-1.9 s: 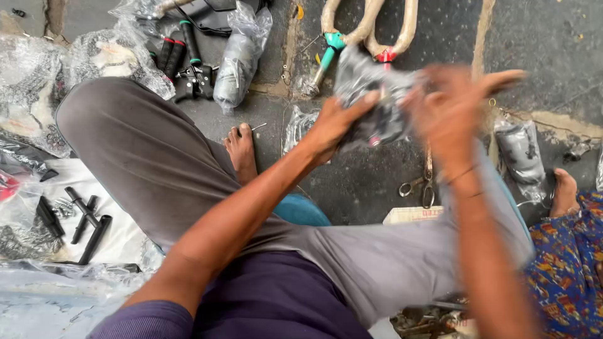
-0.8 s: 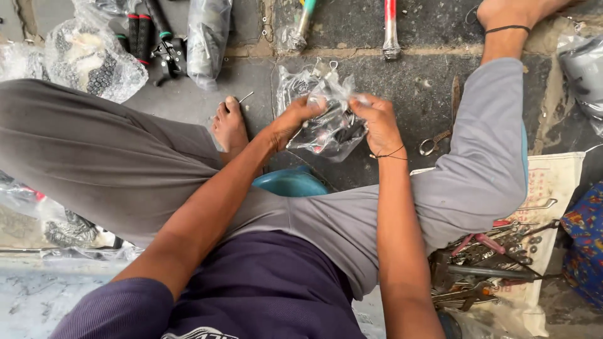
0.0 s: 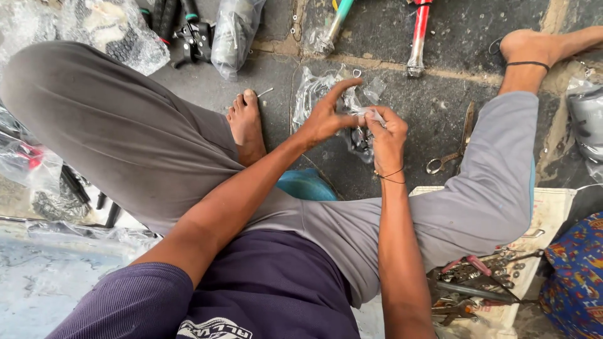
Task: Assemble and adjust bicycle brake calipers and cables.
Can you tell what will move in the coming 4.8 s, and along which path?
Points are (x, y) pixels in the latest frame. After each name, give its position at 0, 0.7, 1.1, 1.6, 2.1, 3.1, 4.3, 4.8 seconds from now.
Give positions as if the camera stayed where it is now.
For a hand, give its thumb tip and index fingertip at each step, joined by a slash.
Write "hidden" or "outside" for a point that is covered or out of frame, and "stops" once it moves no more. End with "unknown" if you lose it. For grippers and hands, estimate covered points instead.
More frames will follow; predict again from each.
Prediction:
clear plastic bag: (361, 122) (347, 118) (346, 103) (338, 103) (350, 108) (338, 114) (353, 146) (385, 88)
black brake caliper with silver spring: hidden hidden hidden (340, 134) (352, 139) (346, 143) (379, 103) (379, 103)
left hand: (361, 119)/(359, 83) (298, 50)/(292, 52) (346, 83)/(344, 85) (334, 73)/(330, 83) (362, 105)/(357, 102) (350, 90)/(347, 91) (377, 109)/(367, 124) (342, 78)/(334, 81)
right hand: (366, 114)/(364, 111) (388, 138)/(391, 141) (345, 120)/(367, 89) (353, 133)/(353, 117) (366, 140)/(366, 126) (359, 141)/(360, 129) (331, 163)/(335, 138) (376, 130)/(379, 128)

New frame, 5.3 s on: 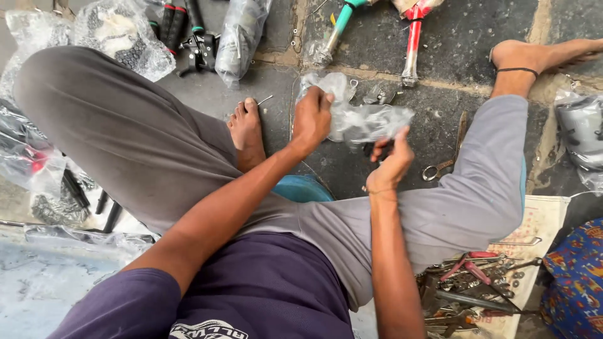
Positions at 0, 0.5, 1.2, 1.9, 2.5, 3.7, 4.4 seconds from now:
clear plastic bag: (363, 119) (171, 29) hidden hidden hidden hidden hidden
clear plastic bag: (316, 85) (316, 85) (302, 128) (326, 116) (325, 130) (362, 111) (339, 122)
black brake caliper with silver spring: (382, 149) (423, 118) (404, 134) stops
black brake caliper with silver spring: hidden hidden hidden hidden hidden (325, 127) (325, 139)
left hand: (329, 95)/(323, 102) (263, 138)/(270, 85) (331, 112)/(314, 89) (334, 120)/(330, 120) (320, 109)/(321, 118) (323, 90)/(311, 94) (316, 105)/(312, 102)
right hand: (410, 128)/(386, 141) (424, 113)/(434, 124) (336, 107)/(338, 103) (330, 130)/(335, 123) (383, 106)/(390, 95) (346, 115)/(346, 111) (343, 125)/(357, 133)

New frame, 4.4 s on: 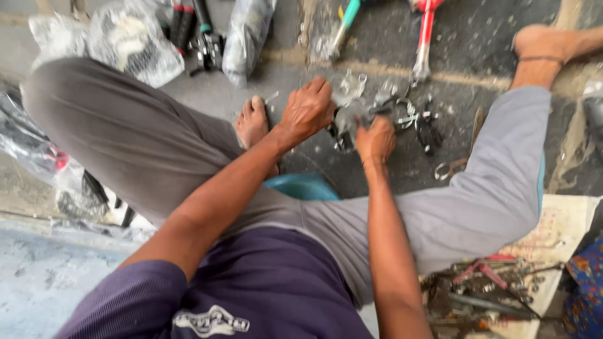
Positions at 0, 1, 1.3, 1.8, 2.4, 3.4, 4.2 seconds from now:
clear plastic bag: (351, 115) (350, 102) (347, 114) (360, 100) (357, 102) (360, 109) (322, 51)
black brake caliper with silver spring: (339, 132) (351, 119) (353, 111) (360, 113) (362, 94) (357, 130) (380, 118)
left hand: (329, 96)/(324, 93) (355, 112)/(348, 86) (343, 99)/(329, 86) (348, 106)/(341, 96) (337, 70)/(338, 81) (350, 117)/(349, 102) (324, 55)/(320, 63)
right hand: (358, 117)/(373, 125) (367, 112)/(373, 111) (381, 101)/(397, 89) (374, 99)/(372, 102) (396, 104)/(396, 78) (362, 109)/(358, 122) (388, 109)/(390, 125)

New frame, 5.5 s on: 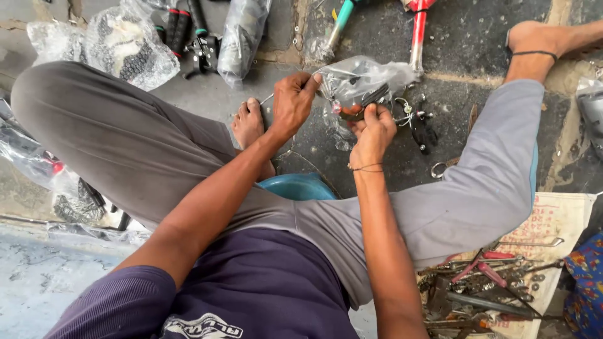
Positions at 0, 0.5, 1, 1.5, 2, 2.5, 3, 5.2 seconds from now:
clear plastic bag: (360, 83) (355, 86) (359, 94) (308, 66) hidden hidden hidden hidden
black brake caliper with red pivot: (363, 105) (368, 108) (366, 118) (353, 144) (327, 142) (440, 185) (269, 165) (259, 139)
left hand: (320, 74)/(313, 89) (326, 97)/(324, 101) (329, 97)/(321, 98) (251, 23)/(254, 30) (295, 26)/(288, 21) (315, 142)/(330, 132) (286, 123)/(286, 101) (247, 112)/(262, 108)
right hand: (371, 102)/(367, 102) (379, 108)/(375, 106) (381, 110)/(377, 111) (362, 110)/(354, 112) (326, 119)/(331, 122) (479, 167)/(474, 168) (302, 205)/(312, 199) (492, 258)/(509, 273)

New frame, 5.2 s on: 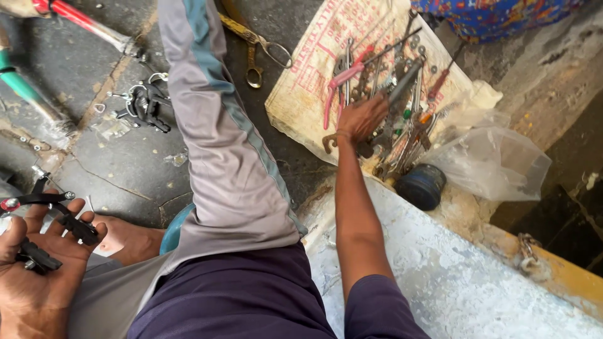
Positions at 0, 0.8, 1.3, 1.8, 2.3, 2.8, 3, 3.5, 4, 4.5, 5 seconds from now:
black brake caliper with red pivot: (42, 221) (13, 211) (8, 172) outside (76, 192) (29, 187) (37, 193) (42, 190) outside (33, 183) (48, 191)
small silver wrench: hidden hidden (129, 121) (88, 156) (78, 157) (67, 158) (59, 119) outside (108, 198) (53, 146) (73, 145)
left hand: outside/(15, 197) outside/(32, 178) outside/(31, 146) outside/(10, 168) (49, 188)/(95, 174) outside/(43, 168) (3, 192)/(50, 165) (46, 206)/(72, 182) (2, 214)/(15, 163) (45, 212)/(42, 156) (53, 217)/(46, 158)
right hand: (368, 97)/(389, 94) (426, 63)/(457, 85) (146, 128)/(146, 124) (88, 162)/(101, 158) (113, 180)/(89, 173) (70, 167)/(63, 163) (70, 154)/(45, 121) outside/(38, 18) (87, 165)/(29, 149) (38, 137)/(11, 127) (62, 138)/(34, 129)

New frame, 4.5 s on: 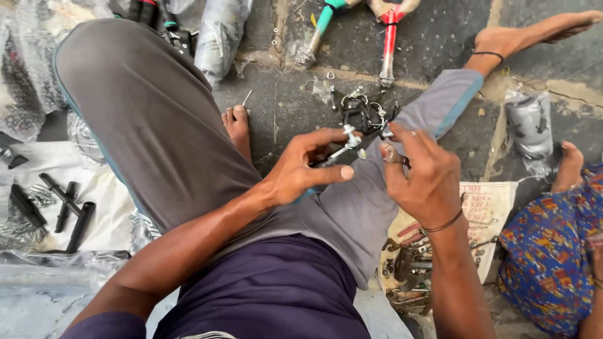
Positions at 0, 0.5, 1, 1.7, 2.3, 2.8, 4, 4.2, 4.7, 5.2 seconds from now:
black brake caliper with red pivot: (347, 149) (349, 161) (352, 164) (351, 171) (354, 167) (356, 177) (353, 167) (352, 169) (351, 169) (344, 152)
small silver wrench: (394, 156) (402, 166) (399, 173) (405, 175) (398, 177) (414, 168) (403, 159) (422, 160) (417, 167) (436, 127)
left hand: (351, 176)/(359, 139) (351, 183)/(361, 143) (355, 198)/(367, 147) (354, 200)/(363, 147) (355, 199)/(362, 147) (353, 202)/(365, 149) (356, 202)/(366, 151) (356, 204)/(366, 154) (355, 202)/(366, 151) (345, 182)/(352, 145)
right hand: (391, 144)/(391, 129) (395, 154)/(398, 141) (391, 168)/(399, 148) (399, 155)/(401, 145) (401, 156)/(405, 151) (399, 154)/(408, 159) (395, 138)/(403, 150) (396, 145)/(409, 150) (395, 147)/(402, 149) (427, 139)/(429, 124)

